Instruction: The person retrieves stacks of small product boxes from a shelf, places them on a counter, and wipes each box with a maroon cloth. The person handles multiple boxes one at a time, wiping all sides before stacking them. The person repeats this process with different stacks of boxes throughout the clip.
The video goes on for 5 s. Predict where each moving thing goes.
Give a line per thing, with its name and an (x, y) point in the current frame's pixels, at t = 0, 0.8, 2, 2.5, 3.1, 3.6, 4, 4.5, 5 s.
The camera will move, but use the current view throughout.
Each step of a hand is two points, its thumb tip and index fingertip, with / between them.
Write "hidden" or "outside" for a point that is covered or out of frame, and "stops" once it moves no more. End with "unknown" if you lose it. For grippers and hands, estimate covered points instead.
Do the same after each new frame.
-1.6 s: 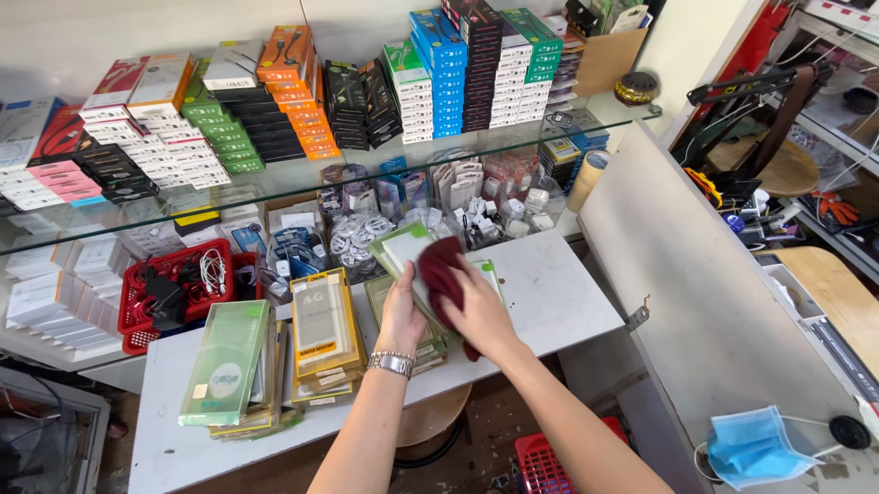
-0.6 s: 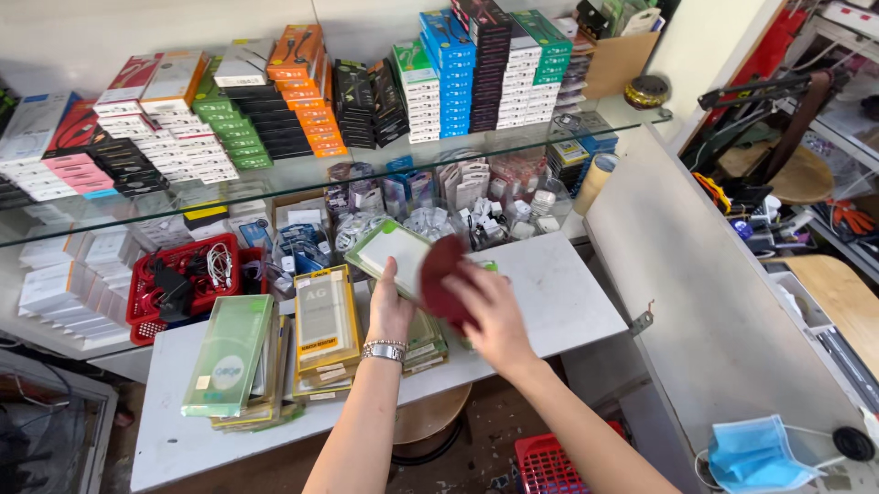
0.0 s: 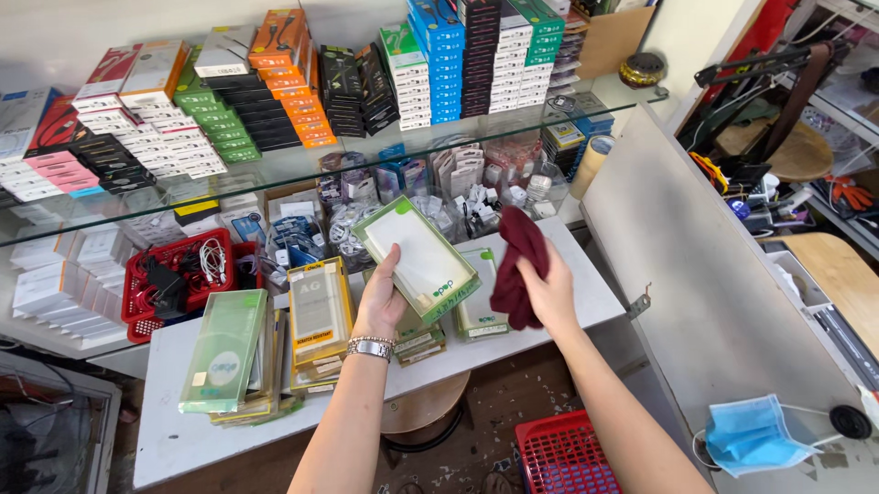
maroon cloth: (518, 268) (436, 248) (499, 248) (485, 256) (560, 295) (550, 280) (536, 283) (450, 267) (496, 244)
green-edged box with white insert: (416, 258) (467, 311) (471, 305) (452, 261) (470, 275) (479, 279) stops
green-edged box with olive insert: (415, 327) (415, 327) (415, 327) (415, 327) (415, 327) (454, 228) (420, 246) (428, 261) (432, 313)
left hand: (394, 250)/(406, 244) (450, 278)/(461, 279) (466, 277)/(474, 283) (436, 246)/(412, 243) (453, 265)/(429, 261) (425, 309)/(371, 304) (407, 304)/(374, 298) (429, 282)/(431, 273) (444, 298)/(437, 273)
right hand: (517, 262)/(519, 239) (451, 267)/(441, 235) (494, 232)/(488, 230) (499, 237)/(468, 241) (567, 286)/(555, 289) (563, 265)/(548, 265) (545, 270)/(532, 268) (444, 277)/(462, 249) (484, 237)/(494, 234)

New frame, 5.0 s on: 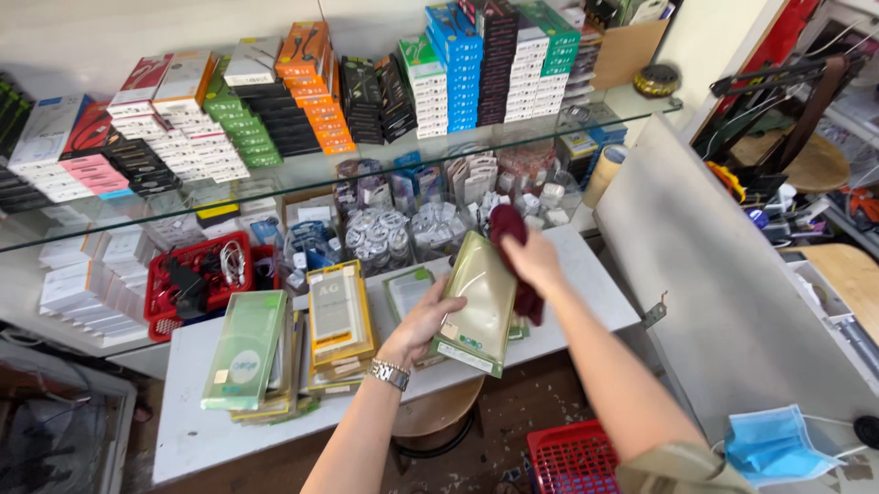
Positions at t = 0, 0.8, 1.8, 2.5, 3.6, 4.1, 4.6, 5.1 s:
maroon cloth: (512, 247) (436, 277) (563, 300) (513, 297) (461, 281) (478, 280) (457, 279) (496, 268)
green-edged box with olive insert: (478, 302) (429, 266) (491, 272) (485, 265) (485, 265) hidden hidden hidden
green-edged box with grey insert: (409, 295) (409, 295) (409, 295) (418, 282) (417, 277) (439, 289) (467, 345) (458, 309)
left hand: (462, 300)/(454, 276) (412, 271)/(424, 256) (469, 283)/(455, 274) (449, 308)/(382, 293) (402, 274)/(406, 266) (422, 282)/(423, 276) (456, 312)/(464, 307) (443, 290)/(444, 293)
right hand: (501, 240)/(510, 237) (443, 296)/(454, 260) (557, 287)/(566, 282) (514, 274)/(508, 278) (458, 285)/(462, 255) (466, 283)/(473, 259) (450, 276)/(450, 253) (504, 256)/(479, 257)

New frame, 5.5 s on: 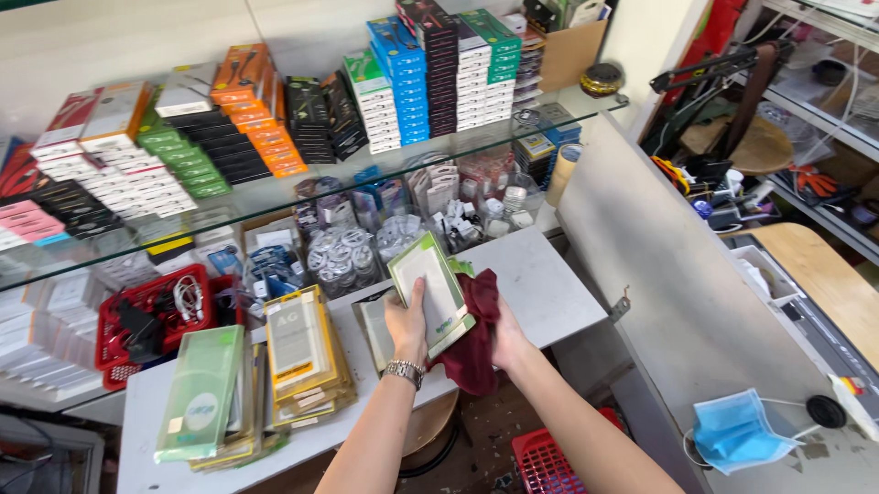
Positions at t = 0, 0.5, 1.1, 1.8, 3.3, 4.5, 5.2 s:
maroon cloth: (474, 333) (546, 300) (504, 298) (439, 293) (521, 297) (434, 302) (457, 295)
green-edged box with grey insert: (431, 292) (448, 307) (448, 307) hidden hidden hidden hidden
clear box with beige insert: (374, 328) (379, 324) (388, 318) (377, 303) (452, 297) hidden hidden
clear black-trimmed box with white insert: hidden hidden hidden hidden (388, 320) (370, 283) (392, 285)
left hand: (420, 279)/(406, 292) (409, 299)/(373, 303) (394, 320)/(385, 325) (377, 309)/(372, 289) (402, 322)/(373, 327) (362, 275)/(377, 269) (385, 284)/(377, 275)
right hand: (487, 284)/(456, 291) (578, 268)/(549, 268) (529, 268)/(507, 269) (423, 286)/(423, 262) (522, 274)/(520, 268) (421, 276)/(419, 274) (455, 260)/(460, 242)

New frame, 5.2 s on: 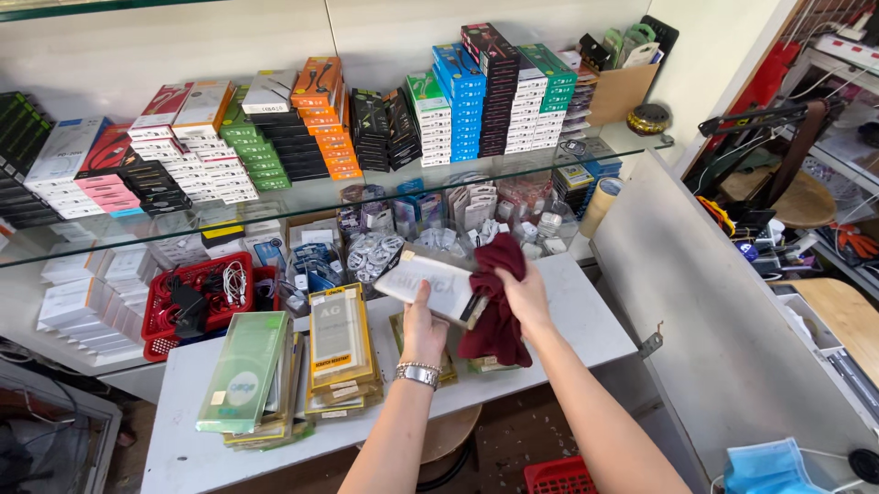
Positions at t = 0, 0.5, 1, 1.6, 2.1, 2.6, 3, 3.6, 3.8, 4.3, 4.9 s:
maroon cloth: (497, 302) (500, 295) (493, 351) (571, 313) (521, 363) (556, 329) (518, 283) (474, 308) (458, 265) (459, 261) (473, 277)
clear black-trimmed box with white insert: (433, 287) (458, 310) (457, 297) (482, 299) (483, 307) (484, 290) (484, 290) hidden hidden hidden hidden
yellow-edged clear box: (402, 338) (402, 338) (402, 338) (402, 338) (402, 338) (426, 320) (419, 317) (413, 280) (398, 278) (437, 302) (453, 343)
left hand: (424, 286)/(417, 277) (450, 298)/(451, 288) (450, 292)/(428, 290) (471, 295)/(437, 280) (468, 303)/(465, 313) (432, 326)/(395, 331) (447, 347)/(390, 325) (400, 280)/(410, 275) (399, 279)/(395, 273) (418, 285)/(425, 286) (445, 306)/(453, 305)
right hand: (499, 267)/(504, 251) (492, 266)/(489, 268) (504, 292)/(475, 297) (584, 284)/(564, 291) (528, 322)/(515, 330) (552, 292)/(544, 305) (521, 259)/(514, 268) (460, 270)/(460, 271) (450, 281)/(463, 262) (449, 271)/(459, 255) (453, 270)/(456, 269)

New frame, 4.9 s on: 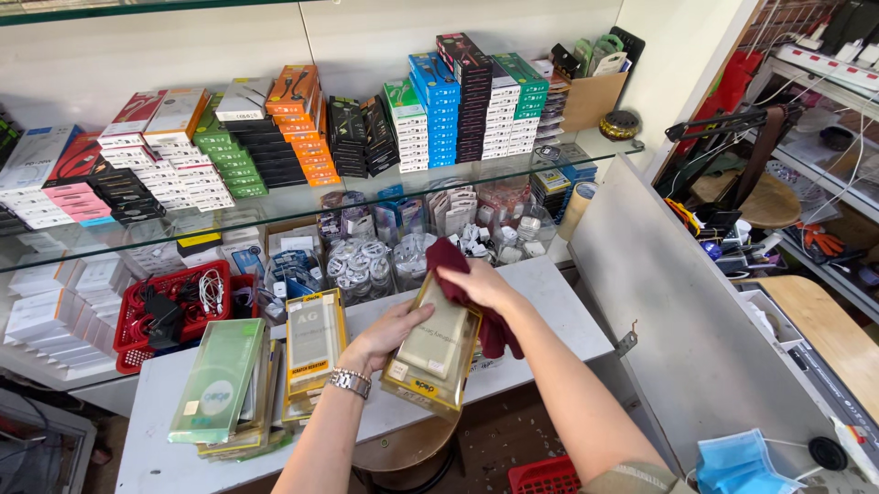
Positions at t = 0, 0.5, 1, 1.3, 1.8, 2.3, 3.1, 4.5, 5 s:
maroon cloth: (460, 279) (489, 311) (454, 327) (464, 319) (496, 330) (542, 313) (526, 320) stops
yellow-edged clear box: (435, 340) (433, 354) (428, 290) (437, 294) (432, 268) (471, 290) (458, 310) (378, 318) (377, 309)
left hand: (431, 307)/(440, 306) (433, 316)/(446, 316) (410, 277)/(403, 288) (423, 279)/(409, 289) (423, 250)/(394, 255) (463, 281)/(435, 260) (448, 289)/(423, 301) (387, 308)/(379, 288) (499, 364)/(499, 358)
right hand: (440, 272)/(444, 271) (471, 268)/(450, 285) (463, 288)/(427, 292) (473, 281)/(434, 285) (531, 288)/(495, 291) (542, 282)/(544, 289) (481, 296)/(465, 313) (439, 290)/(431, 293) (518, 349)/(517, 341)

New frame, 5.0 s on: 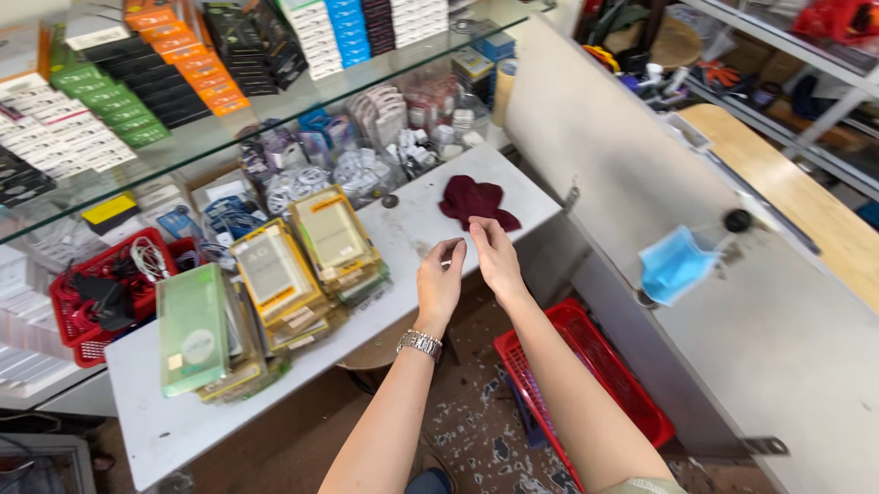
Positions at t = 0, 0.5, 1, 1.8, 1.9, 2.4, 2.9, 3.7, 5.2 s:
left hand: (461, 244)/(460, 241) (626, 332)/(625, 325) (830, 490)/(822, 482) outside outside outside outside outside outside
right hand: (475, 226)/(472, 222) (644, 327)/(635, 317) outside/(824, 476) outside outside outside outside outside outside

